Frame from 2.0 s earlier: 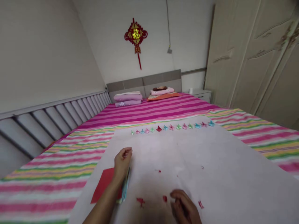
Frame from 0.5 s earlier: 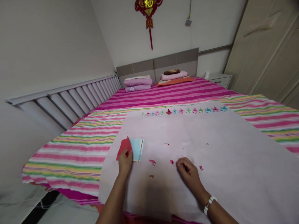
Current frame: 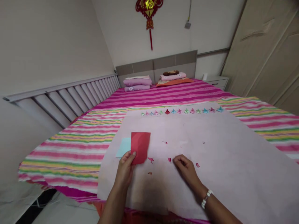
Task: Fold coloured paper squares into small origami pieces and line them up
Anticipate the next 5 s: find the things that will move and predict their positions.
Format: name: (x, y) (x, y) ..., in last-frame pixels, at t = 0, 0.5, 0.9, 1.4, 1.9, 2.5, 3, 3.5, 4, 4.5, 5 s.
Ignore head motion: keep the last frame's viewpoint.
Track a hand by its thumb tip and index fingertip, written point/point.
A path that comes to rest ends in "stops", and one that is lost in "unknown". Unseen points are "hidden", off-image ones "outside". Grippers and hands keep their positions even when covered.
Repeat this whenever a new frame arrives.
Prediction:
red paper square: (140, 147) (165, 163) (168, 174) (173, 181) (173, 184) (166, 169) (165, 169) (164, 167) (164, 165) (165, 166) (174, 175)
left hand: (136, 151)/(137, 151) (153, 163)/(154, 161) (161, 171)/(157, 160) (169, 174)/(163, 163) (168, 168)/(168, 169) (163, 165)/(168, 164) (164, 166)/(167, 167) (164, 168)/(167, 169) (163, 167)/(169, 175) (167, 172)/(169, 180) (170, 176)/(169, 178)
right hand: (174, 159)/(175, 164) (177, 161)/(172, 158) (172, 165)/(171, 162) (175, 164)/(170, 165) (171, 178)/(169, 173) (175, 169)/(172, 167) (179, 172)/(176, 157) (179, 181)/(173, 171) (179, 170)/(180, 174) (175, 173)/(178, 168) (174, 177)/(171, 171)

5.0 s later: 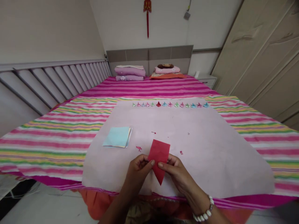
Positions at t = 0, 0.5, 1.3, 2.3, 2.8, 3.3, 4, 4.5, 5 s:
red paper square: (158, 159) (160, 165) (162, 174) (156, 176) (162, 165) (161, 168) (162, 165) (159, 165) (158, 167)
left hand: (156, 161)/(154, 163) (155, 164)/(154, 156) (157, 165)/(155, 170) (157, 158)/(154, 163) (156, 164)/(154, 168) (156, 166)/(154, 170) (157, 161)/(157, 165) (159, 164)/(156, 154) (154, 166)/(160, 158)
right hand: (159, 162)/(156, 157) (165, 156)/(167, 159) (163, 158)/(167, 161) (152, 174)/(161, 177) (159, 160)/(162, 165) (164, 154)/(165, 166) (161, 162)/(160, 162) (163, 162)/(158, 165) (164, 162)/(157, 158)

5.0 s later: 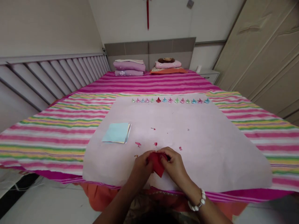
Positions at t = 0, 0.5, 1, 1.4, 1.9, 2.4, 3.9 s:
red paper square: (157, 162) (157, 155) (157, 150) (154, 151) (154, 156) (157, 151) (158, 151)
left hand: (152, 161)/(159, 154) (152, 154)/(155, 154) (157, 158)/(158, 156) (156, 153)/(157, 158) (153, 147)/(153, 153) (157, 156)/(150, 145) (155, 156)/(154, 151)
right hand: (163, 157)/(156, 154) (162, 154)/(159, 152) (159, 154)/(161, 157) (154, 160)/(154, 163) (154, 163)/(154, 161) (158, 156)/(159, 157) (158, 157)/(159, 158)

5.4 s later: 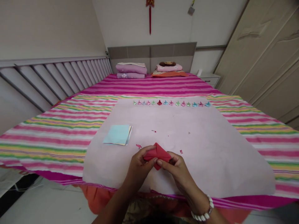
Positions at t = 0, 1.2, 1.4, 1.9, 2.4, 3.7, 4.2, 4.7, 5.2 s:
red paper square: (157, 154) (162, 152) (161, 152) (159, 164) (158, 156) (156, 161) (158, 164) (161, 156) (159, 160)
left hand: (157, 158)/(155, 148) (160, 157)/(161, 156) (157, 155)/(156, 156) (156, 159)/(158, 158) (149, 149)/(158, 153) (159, 159)/(156, 152) (156, 154)/(155, 159) (158, 157)/(157, 162) (155, 154)/(152, 164)
right hand: (158, 160)/(159, 161) (161, 154)/(163, 156) (161, 155)/(160, 154) (162, 164)/(160, 152) (163, 155)/(166, 159) (160, 157)/(161, 160) (159, 158)/(161, 162) (162, 153)/(164, 157) (163, 152)/(162, 161)

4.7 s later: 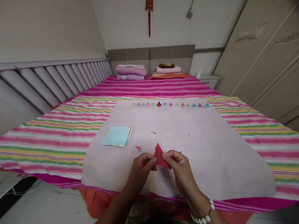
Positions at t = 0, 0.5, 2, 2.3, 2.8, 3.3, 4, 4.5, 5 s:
left hand: (157, 158)/(156, 164) (153, 156)/(151, 166) (154, 158)/(152, 161) (156, 158)/(156, 156) (154, 160)/(157, 157) (156, 159)/(160, 160) (153, 158)/(157, 148) (154, 158)/(159, 148) (156, 158)/(160, 154)
right hand: (161, 155)/(163, 159) (162, 154)/(160, 163) (158, 159)/(158, 163) (159, 157)/(156, 160) (160, 159)/(155, 158) (160, 159)/(153, 155) (162, 158)/(156, 149) stops

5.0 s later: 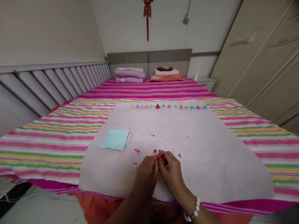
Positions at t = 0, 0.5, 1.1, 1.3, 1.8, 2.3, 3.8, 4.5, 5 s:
red paper square: (162, 159) (158, 160) (157, 160) (159, 158) (157, 163) (155, 162) (157, 164) (157, 161) (157, 159)
left hand: (155, 161)/(160, 157) (154, 161)/(160, 155) (155, 159)/(159, 158) (154, 159)/(161, 161) (157, 156)/(158, 162) (153, 152)/(152, 162) (158, 165)/(159, 161) (159, 167)/(158, 166) (160, 166)/(154, 151)
right hand: (161, 157)/(156, 152) (163, 160)/(157, 152) (161, 162)/(157, 154) (158, 163)/(157, 156) (156, 164)/(157, 166) (152, 168)/(157, 177) (160, 165)/(160, 161) (162, 166)/(161, 163) (158, 162)/(162, 168)

